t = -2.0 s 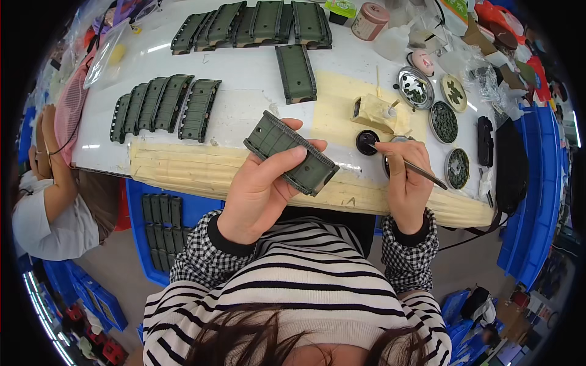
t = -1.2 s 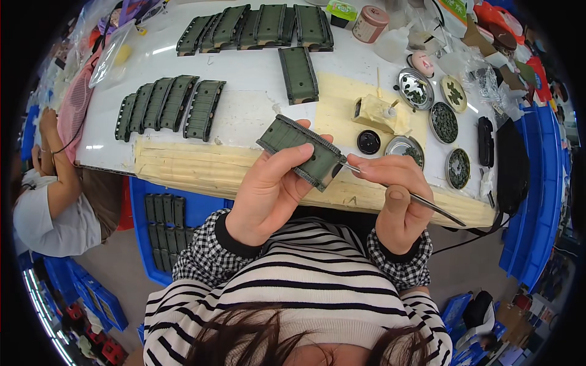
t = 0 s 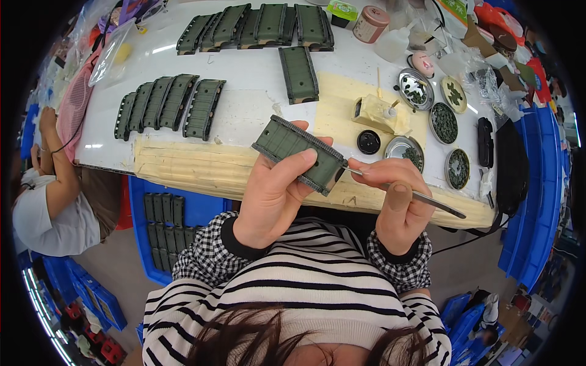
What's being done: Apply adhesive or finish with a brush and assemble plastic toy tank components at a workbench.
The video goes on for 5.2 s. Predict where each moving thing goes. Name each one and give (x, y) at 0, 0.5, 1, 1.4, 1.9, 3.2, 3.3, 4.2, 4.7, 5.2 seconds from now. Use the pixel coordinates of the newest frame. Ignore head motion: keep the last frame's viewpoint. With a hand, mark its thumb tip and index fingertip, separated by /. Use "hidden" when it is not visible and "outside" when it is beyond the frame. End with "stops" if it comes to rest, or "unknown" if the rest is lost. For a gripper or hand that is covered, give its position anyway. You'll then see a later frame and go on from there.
green toy tank hull: (299, 154) (298, 156) (297, 154) (297, 155) (301, 156) (311, 158) stops
metal tweezers: (408, 192) (404, 198) (409, 190) (404, 196) (399, 204) (405, 221) stops
left hand: (307, 152)/(302, 125) (306, 155)/(299, 126) (308, 154)/(301, 125) (308, 154)/(302, 127) (306, 152)/(305, 129) (311, 152)/(323, 128) stops
right hand: (391, 178)/(367, 172) (383, 183)/(364, 173) (386, 177)/(367, 172) (378, 183)/(363, 174) (372, 194)/(362, 176) (370, 215)/(366, 192) (368, 216)/(366, 192) (368, 216)/(365, 195) (369, 214)/(365, 194) (372, 213)/(366, 194)

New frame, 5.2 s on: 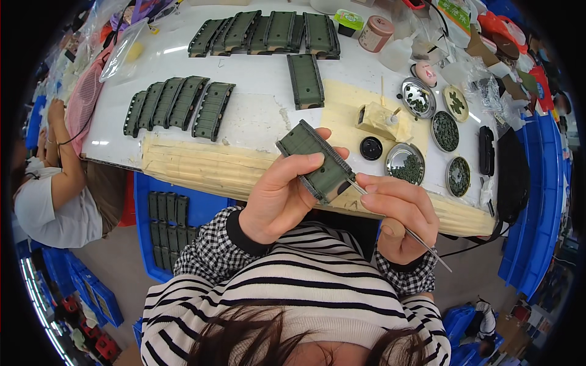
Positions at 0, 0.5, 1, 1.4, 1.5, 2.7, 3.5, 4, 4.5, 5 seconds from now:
green toy tank hull: (316, 162) (301, 127) (306, 119) (314, 156) (314, 155) (339, 177) (351, 200) (351, 199) (321, 160) (311, 149)
metal tweezers: (403, 225) (434, 213) (430, 218) (438, 180) (437, 181) (437, 176) (414, 202) (414, 200) (421, 178) (411, 170)
left hand: (312, 156)/(327, 132) (250, 110)/(306, 101) (257, 105)/(318, 107) (318, 159)/(320, 119) (319, 160)/(318, 119) (331, 162)/(340, 169) (342, 162)/(348, 189) (345, 166)/(351, 191) (314, 151)/(304, 101) (295, 135)/(297, 104)
right hand: (372, 215)/(367, 196) (431, 229)/(411, 183) (420, 216)/(403, 183) (422, 168)/(419, 166) (421, 168)/(419, 166) (423, 164)/(417, 161) (391, 197)/(377, 182) (394, 197)/(375, 184) (404, 162)/(393, 160) (387, 156)/(385, 153)

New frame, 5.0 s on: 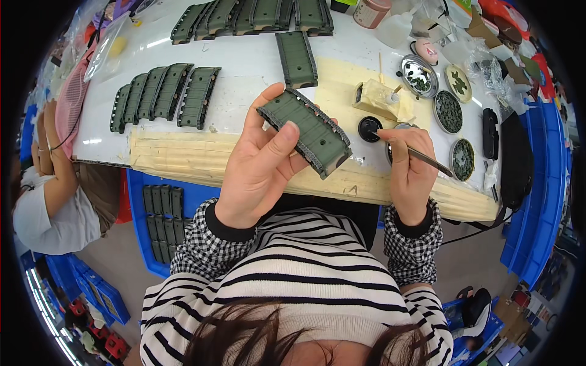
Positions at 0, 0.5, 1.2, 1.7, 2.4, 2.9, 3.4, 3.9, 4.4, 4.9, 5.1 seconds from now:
green toy tank hull: (305, 132) (310, 128) (309, 126) (311, 126) (312, 126) (313, 125) (311, 126) (311, 126) (317, 122) (319, 111) (325, 115)
metal tweezers: (414, 153) (414, 202) (409, 196) (409, 196) (401, 206) (395, 218) (395, 219) (395, 221) (434, 208) (428, 209) (422, 189)
left hand: (286, 117)/(288, 83) (288, 118)/(290, 88) (291, 117)/(288, 86) (291, 117)/(290, 86) (291, 119)/(288, 86) (289, 120)/(289, 85) (289, 121)/(288, 84) (290, 122)/(279, 84) (259, 99)/(306, 105) (273, 90)/(319, 99) (279, 94)/(320, 108)
right hand: (388, 138)/(386, 134) (389, 186)/(375, 170) (379, 180)/(365, 165) (383, 187)/(366, 164) (373, 199)/(361, 170) (350, 215)/(357, 173) (349, 219)/(356, 174) (352, 221)/(358, 176) (439, 228)/(428, 179) (423, 215)/(414, 162) (384, 178)/(409, 164)

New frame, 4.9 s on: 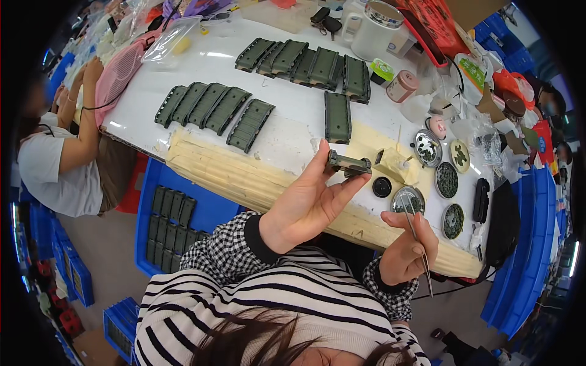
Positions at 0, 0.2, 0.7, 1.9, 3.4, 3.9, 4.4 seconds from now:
green toy tank hull: (349, 165) (354, 169) (363, 250) (348, 213) (344, 210) (341, 202) (345, 203)
metal tweezers: (419, 247) (416, 233) (409, 240) hidden hidden hidden hidden
left hand: (321, 140)/(350, 155) (325, 145)/(351, 163) (348, 255)/(377, 227) (351, 224)/(361, 193) (347, 216)/(361, 196) (345, 204)/(353, 204) (349, 201)/(359, 208)
right hand: (415, 251)/(413, 213) (390, 222)/(409, 214) (372, 270)/(400, 237) (444, 181)/(447, 181) (450, 140)/(453, 140) (450, 145)/(452, 148) (452, 154)/(454, 152)

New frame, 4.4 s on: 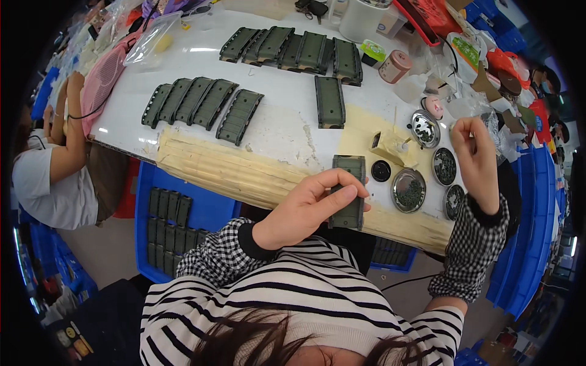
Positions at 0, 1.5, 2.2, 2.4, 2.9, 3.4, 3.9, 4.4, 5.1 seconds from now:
green toy tank hull: (347, 192) (329, 200) (346, 192) (349, 193) (349, 197) (345, 198) (346, 193) (348, 194) (342, 183)
metal tweezers: hidden (391, 245) (394, 222) (394, 223) (391, 234) (458, 229) hidden hidden (363, 242)
left hand: (351, 190)/(362, 196) (335, 211)/(339, 168) (342, 207)/(337, 143) (345, 207)/(340, 140) (347, 211)/(341, 143) (342, 212)/(347, 162) (348, 204)/(353, 169) (352, 201)/(359, 164) (346, 183)/(349, 192)
right hand: (455, 138)/(457, 136) (370, 208)/(375, 199) (378, 183)/(383, 170) (380, 187)/(382, 170) (384, 200)/(380, 176) (443, 193)/(448, 187) (453, 207)/(457, 207) (466, 210)/(467, 206) (364, 203)/(364, 180)

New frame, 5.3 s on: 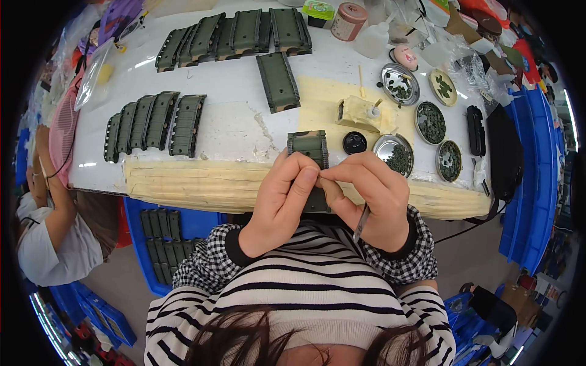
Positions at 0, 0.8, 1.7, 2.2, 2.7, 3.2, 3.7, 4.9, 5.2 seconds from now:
green toy tank hull: (309, 169) (314, 183) (312, 174) (313, 191) (316, 193) (317, 178) (311, 174) (303, 172) (305, 174)
metal tweezers: (363, 221) (359, 216) (416, 199) (448, 188) (417, 168) (430, 150) (415, 177) (390, 200) (384, 206)
thin glue applicator stick: (377, 103) (377, 103) (377, 103) (386, 134) (358, 140) (396, 110) (365, 139) (376, 104) (376, 104)
left hand: (307, 172)/(317, 176) (317, 193)/(299, 129) (313, 181)/(313, 138) (301, 157)/(336, 148) (306, 163)/(338, 152) (291, 150)/(324, 131) (324, 189)/(317, 130) (321, 185)/(301, 123) (321, 186)/(302, 125)
right hand: (329, 180)/(330, 171) (338, 175)/(330, 153) (398, 117)/(399, 103) (407, 132)/(408, 126) (385, 133)/(371, 128) (407, 111)/(410, 112) (381, 139)/(377, 134) (374, 136)/(380, 117) (341, 167)/(340, 151)

